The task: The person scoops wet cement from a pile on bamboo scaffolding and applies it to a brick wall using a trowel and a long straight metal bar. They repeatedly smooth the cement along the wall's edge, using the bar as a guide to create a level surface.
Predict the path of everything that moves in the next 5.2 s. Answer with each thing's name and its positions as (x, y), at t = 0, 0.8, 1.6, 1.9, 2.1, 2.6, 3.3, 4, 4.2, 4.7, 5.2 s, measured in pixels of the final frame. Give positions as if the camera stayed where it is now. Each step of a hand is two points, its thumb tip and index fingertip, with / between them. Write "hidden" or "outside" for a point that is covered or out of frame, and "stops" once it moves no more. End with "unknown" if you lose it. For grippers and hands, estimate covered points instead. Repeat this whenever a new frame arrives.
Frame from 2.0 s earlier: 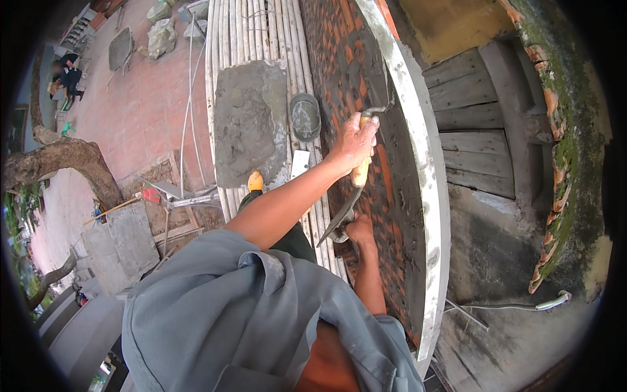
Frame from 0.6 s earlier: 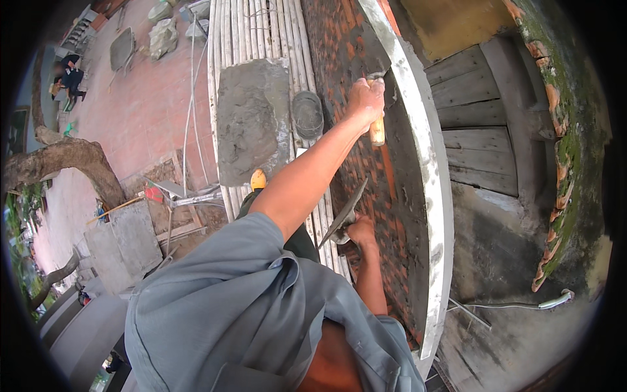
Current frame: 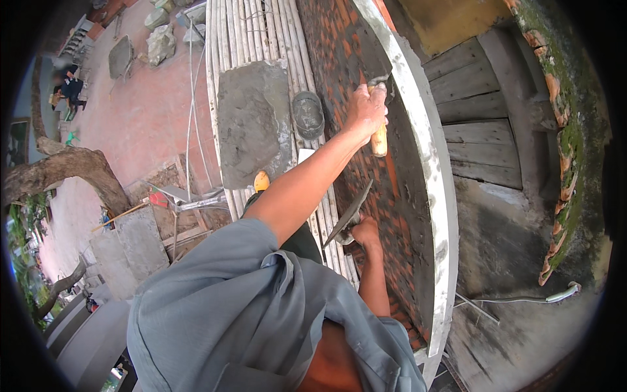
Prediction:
pointed trowel with wooden handle: (382, 82) (284, 171) (227, 170) (236, 162) (246, 145) (233, 140) (215, 95) (181, 92) (174, 85) (178, 78) (251, 114)
rectangular plastering float: (348, 214) (329, 158) (315, 197) (318, 206) (320, 208) (299, 172) (287, 123) (355, 67) (359, 60) (379, 42) (300, 126)
left hand: (381, 86)/(379, 95) (269, 181)/(267, 187) (232, 181)/(227, 188) (239, 167)/(238, 178) (247, 149)/(249, 158) (230, 146)/(229, 154) (209, 123)/(202, 116) (175, 123)/(172, 126) (169, 119)/(166, 122) (173, 111)/(171, 115) (234, 127)/(227, 133)
right hand: (354, 229)/(351, 220) (323, 168)/(325, 161) (312, 205)/(314, 200) (315, 215)/(317, 208) (316, 216)/(319, 208) (302, 168)/(302, 167) (305, 118)/(294, 111) (342, 68)/(350, 64) (347, 58)/(354, 54) (369, 42)/(371, 37) (293, 131)/(299, 120)

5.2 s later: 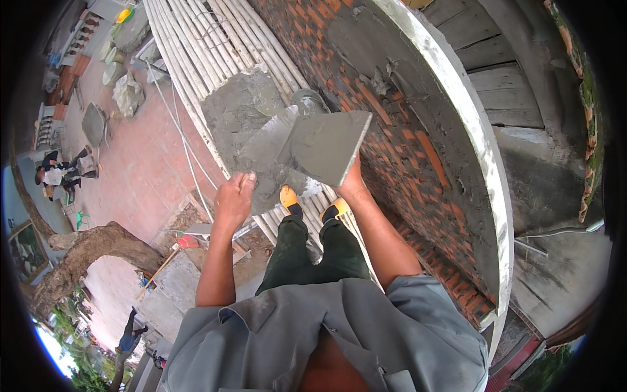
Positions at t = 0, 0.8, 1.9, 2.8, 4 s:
pointed trowel with wooden handle: (263, 152) (232, 180) (257, 163) (277, 85) (233, 85)
rectangular plastering float: (326, 147) (355, 191) (342, 197) (365, 123) (426, 143)
left hand: (250, 176)/(244, 184) (240, 193)/(239, 200) (259, 175)/(266, 184) (261, 138)/(251, 126) (214, 159)/(214, 164)
right hand: (320, 156)/(322, 141) (353, 196)/(353, 192) (346, 197)/(341, 195) (363, 129)/(365, 117) (435, 160)/(438, 141)

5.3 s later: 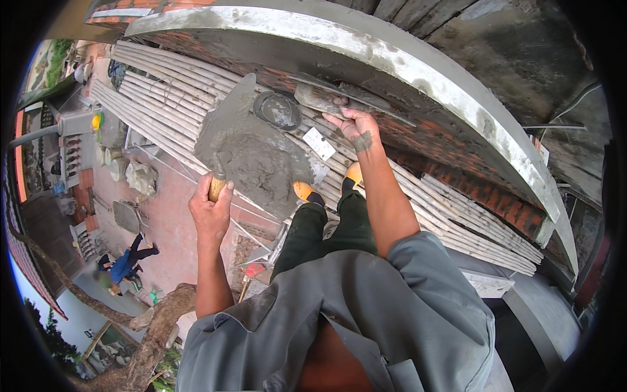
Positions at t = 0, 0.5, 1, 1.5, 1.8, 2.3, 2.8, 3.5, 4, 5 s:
pointed trowel with wooden handle: (223, 132) (200, 121) (213, 145) (204, 173) (222, 181) (277, 218) (260, 192) (264, 180) (244, 184) (234, 175)
rectangular plastering float: (348, 99) (364, 85) (351, 131) (275, 157) (301, 157) (320, 162) (320, 167) (320, 165) (300, 168) (304, 168)
left hand: (229, 184)/(221, 177) (208, 182)/(201, 176) (210, 189)/(214, 196) (220, 206)/(223, 206) (238, 196)/(236, 198) (283, 222)/(295, 224) (268, 192)/(274, 196) (268, 184)/(278, 188) (247, 189)/(257, 193) (257, 226)/(248, 225)
right hand: (343, 112)/(342, 99) (357, 100)/(354, 89) (330, 158)/(327, 140) (295, 164)/(294, 155) (307, 167)/(308, 161) (322, 164)/(324, 164) (321, 170)/(324, 168) (323, 169)/(326, 168) (303, 166)/(306, 167) (305, 163)/(284, 167)

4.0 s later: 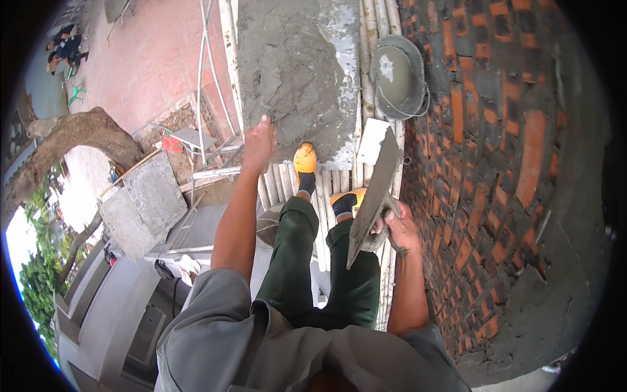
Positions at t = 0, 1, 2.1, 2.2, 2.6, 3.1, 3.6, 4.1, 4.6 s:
pointed trowel with wooden handle: (268, 106) outside (586, 292) (585, 299) (584, 299) (587, 277) (588, 245) (563, 193) (513, 107)
rectangular plastering float: (373, 198) (424, 281) (475, 336) (474, 349) (467, 383) (490, 332) outside (449, 351) (472, 345)
left hand: (265, 118)/(271, 136) outside (442, 367)/(431, 382) (452, 369)/(447, 380) (474, 362)/(475, 368) unknown
right hand: (387, 213)/(376, 201) (438, 289)/(414, 258) (456, 351)/(470, 342) (457, 364)/(471, 353) outside/(471, 383) (476, 350)/(490, 330) outside (446, 350)/(448, 347) (467, 337)/(469, 335)

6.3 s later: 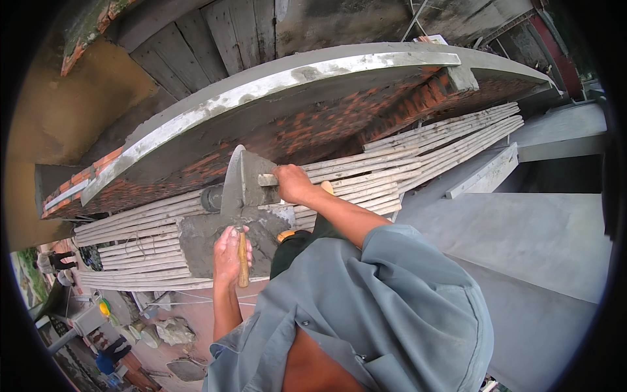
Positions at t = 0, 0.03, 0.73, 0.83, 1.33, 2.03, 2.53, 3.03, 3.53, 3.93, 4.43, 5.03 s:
pointed trowel with wooden handle: (234, 196) (238, 190) (318, 132) (325, 138) (378, 107) (366, 78) (268, 200) (232, 244) (274, 271) (264, 265) (253, 251) (243, 252)
rectangular plastering float: (259, 180) (264, 176) (376, 134) (380, 133) (390, 153) (381, 146) (299, 162) (269, 196) (280, 206) (263, 215) (258, 237) (250, 241)
left hand: (235, 230)/(246, 230) (239, 227)/(249, 226) (312, 162)/(301, 157) (314, 166)/(305, 161) (364, 131)/(357, 125) (355, 111)/(345, 106) (288, 221)/(283, 224) (252, 255)/(254, 261) (281, 269)/(288, 274) (270, 268)/(279, 272) (258, 254)/(266, 258) (249, 256)/(253, 264)
right hand: (281, 186)/(274, 179) (287, 184)/(281, 176) (370, 147)/(371, 134) (373, 146)/(375, 132) (392, 166)/(393, 159) (381, 158)/(383, 152) (309, 174)/(303, 164) (282, 199)/(277, 187) (275, 204)/(281, 199) (253, 210)/(264, 212) (248, 233)/(258, 234) (238, 239)/(247, 238)

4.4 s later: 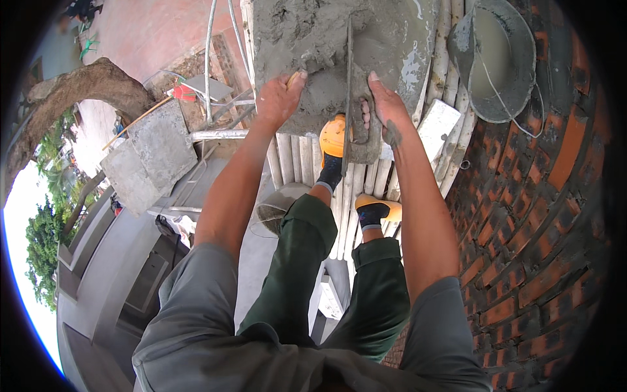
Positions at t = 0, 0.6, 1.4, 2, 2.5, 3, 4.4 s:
pointed trowel with wooden handle: (313, 57) (313, 32) (284, 31) (293, 15) (305, 41) (293, 42) (310, 46)
rectangular plastering float: (355, 96) (344, 63) (355, 40) (365, 22) (352, 58) (365, 65) (349, 87)
left hand: (304, 74)/(290, 87) (300, 47)/(277, 53) (270, 46)/(251, 53) (276, 23)/(264, 37) (298, 76)/(286, 76) (283, 55)/(285, 79) (316, 74)/(312, 87)
right hand: (372, 71)/(363, 94) (360, 33)/(356, 54) (364, 7)/(360, 30) outside/(374, 10) (357, 33)/(365, 53) (385, 40)/(377, 59) (379, 70)/(370, 83)

